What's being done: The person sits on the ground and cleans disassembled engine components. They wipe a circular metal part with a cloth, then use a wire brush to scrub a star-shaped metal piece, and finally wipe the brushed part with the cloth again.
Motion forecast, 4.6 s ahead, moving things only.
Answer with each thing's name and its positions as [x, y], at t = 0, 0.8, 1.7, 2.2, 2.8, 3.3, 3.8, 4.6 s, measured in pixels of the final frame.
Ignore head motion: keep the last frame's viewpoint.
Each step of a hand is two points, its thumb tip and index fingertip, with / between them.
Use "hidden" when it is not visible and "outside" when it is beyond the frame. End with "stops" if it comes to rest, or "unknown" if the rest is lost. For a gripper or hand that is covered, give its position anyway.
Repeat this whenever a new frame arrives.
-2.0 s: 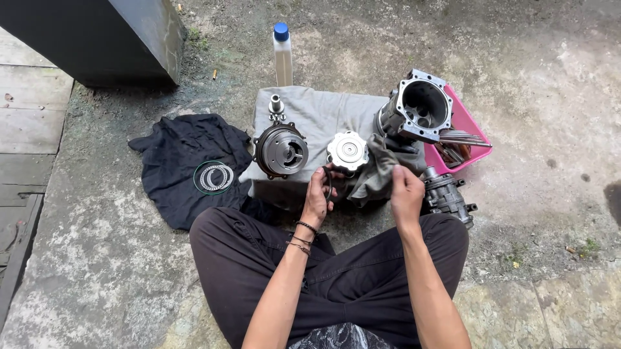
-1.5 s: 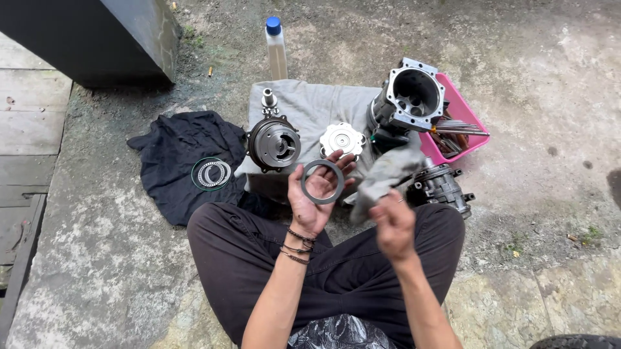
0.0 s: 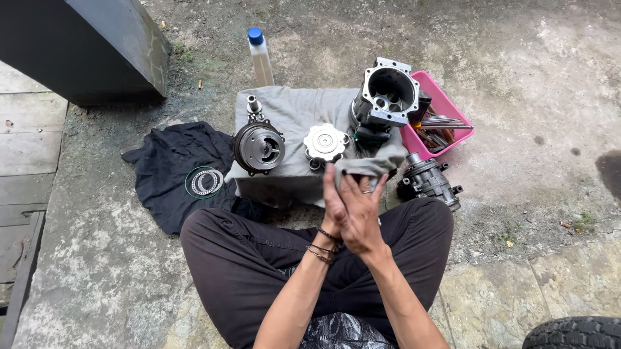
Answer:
flat metal ring: hidden [346, 188] [349, 193] [354, 174] [365, 181] [368, 186] [357, 198] [356, 184]
grey cloth: [369, 169] [376, 162] [376, 173] [374, 184] [369, 186] [378, 180] [374, 182] [374, 177]
left hand: [317, 164]/[360, 152] [340, 160]/[362, 152] [338, 163]/[340, 171] [336, 170]/[348, 171] [353, 192]/[352, 185] [361, 199]/[362, 195] [347, 185]/[353, 208] [332, 186]/[348, 195]
right hand: [333, 213]/[328, 165] [341, 208]/[351, 165] [350, 211]/[356, 196] [366, 183]/[374, 173] [379, 177]/[385, 171] [386, 184]/[386, 176] [375, 188]/[372, 187] [373, 177]/[367, 179]

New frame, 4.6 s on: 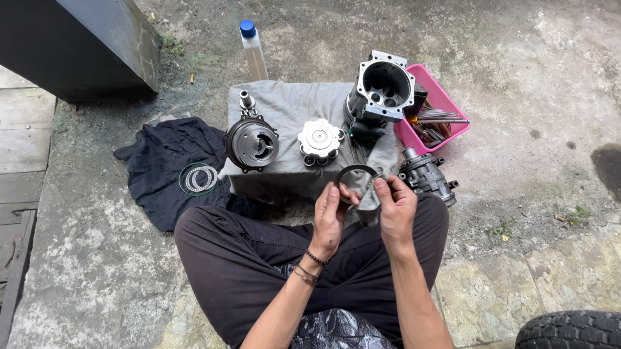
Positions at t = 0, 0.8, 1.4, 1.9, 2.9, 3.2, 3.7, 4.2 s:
flat metal ring: [357, 184] [356, 195] [337, 186] [349, 186] [348, 177] [349, 182] [346, 182] [339, 173]
grey cloth: [376, 176] [374, 178] [370, 175] [375, 174] [372, 164] [375, 163] stops
left hand: [333, 186]/[349, 195] [344, 181]/[349, 206] [309, 184]/[327, 195] [343, 165]/[348, 184] [338, 161]/[351, 180] [342, 169]/[353, 190] [335, 171]/[347, 195] [310, 171]/[326, 189]
right hand: [374, 177]/[368, 179] [365, 185]/[362, 188] [351, 191]/[348, 193] [359, 183]/[358, 186] [357, 180]/[359, 171] [354, 177]/[353, 170] [353, 180]/[350, 174] [361, 182]/[359, 176]

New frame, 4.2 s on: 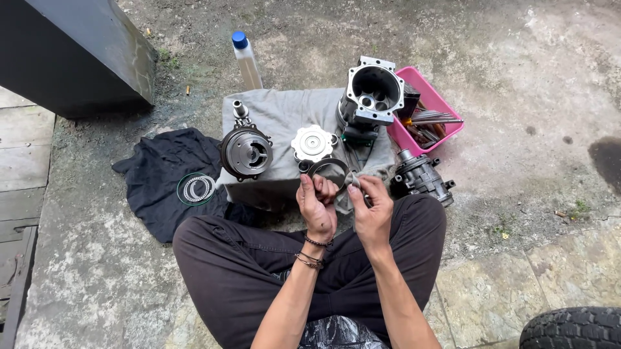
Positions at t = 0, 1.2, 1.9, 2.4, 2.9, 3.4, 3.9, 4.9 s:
flat metal ring: [329, 176] [339, 193] [339, 191] [325, 186] [332, 178] [334, 185] [336, 184] [322, 178]
left hand: [300, 175]/[317, 192] [328, 170]/[341, 181] [326, 182]/[338, 199] [299, 183]/[319, 189] [309, 184]/[325, 189] [325, 167]/[338, 163] [325, 175]/[341, 176] [295, 172]/[309, 167]
right hand: [351, 185]/[349, 179] [347, 179]/[349, 173] [347, 185]/[344, 181] [344, 194]/[342, 190] [350, 192]/[350, 186] [349, 185]/[347, 178] [339, 178]/[339, 172] [339, 193]/[339, 185]

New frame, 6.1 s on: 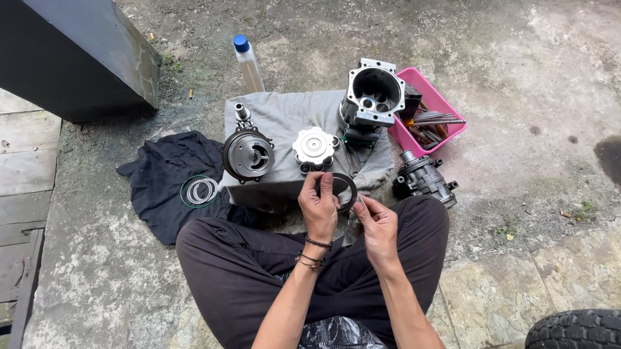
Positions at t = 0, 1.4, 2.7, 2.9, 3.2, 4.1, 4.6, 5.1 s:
left hand: [329, 173]/[336, 181] [329, 169]/[337, 178] [306, 168]/[317, 176] [309, 167]/[320, 175] [307, 167]/[326, 166] [300, 166]/[332, 164] [292, 174]/[339, 167] [304, 181]/[354, 168]
right hand: [354, 201]/[352, 195] [365, 190]/[364, 180] [337, 207]/[337, 199] [345, 191]/[345, 183] [344, 195]/[345, 187] [332, 215]/[328, 209] [335, 219]/[330, 209] [328, 204]/[324, 197]

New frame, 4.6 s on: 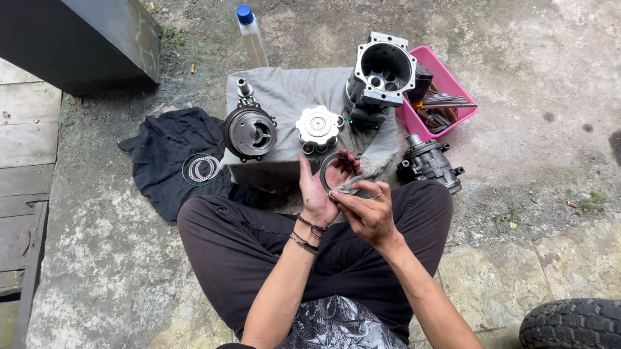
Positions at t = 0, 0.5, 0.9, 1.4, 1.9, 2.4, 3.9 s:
flat metal ring: [339, 174] [340, 178] [340, 187] [339, 191] [339, 191] [339, 179] [348, 175]
left hand: [295, 156]/[343, 150] [306, 163]/[358, 152] [303, 165]/[361, 159] [305, 159]/[363, 162] [303, 159]/[364, 162] [294, 153]/[359, 155] [341, 171]/[335, 143]
right hand: [337, 203]/[333, 192] [331, 187]/[327, 180] [346, 169]/[340, 170] [345, 176]/[338, 175] [347, 176]/[334, 176] [333, 198]/[324, 195] [351, 191]/[362, 185]

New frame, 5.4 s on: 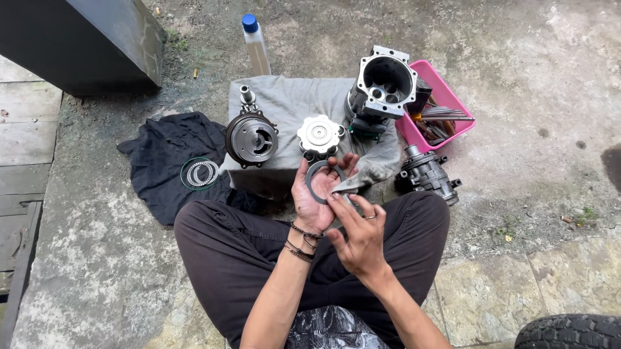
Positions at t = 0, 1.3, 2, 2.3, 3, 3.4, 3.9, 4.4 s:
flat metal ring: [325, 181] [325, 176] [323, 183] [325, 180] [325, 182] [325, 182] [333, 182] [345, 193]
left hand: [299, 158]/[330, 159] [295, 146]/[347, 150] [306, 154]/[348, 158] [299, 155]/[346, 156] [305, 164]/[326, 152] [294, 159]/[321, 154] [324, 176]/[331, 155] [340, 172]/[343, 158]
right hand: [323, 234]/[326, 196] [322, 205]/[332, 168] [313, 212]/[319, 165] [323, 201]/[327, 160] [315, 206]/[322, 171] [321, 205]/[318, 190] [326, 204]/[321, 203] [341, 202]/[339, 202]

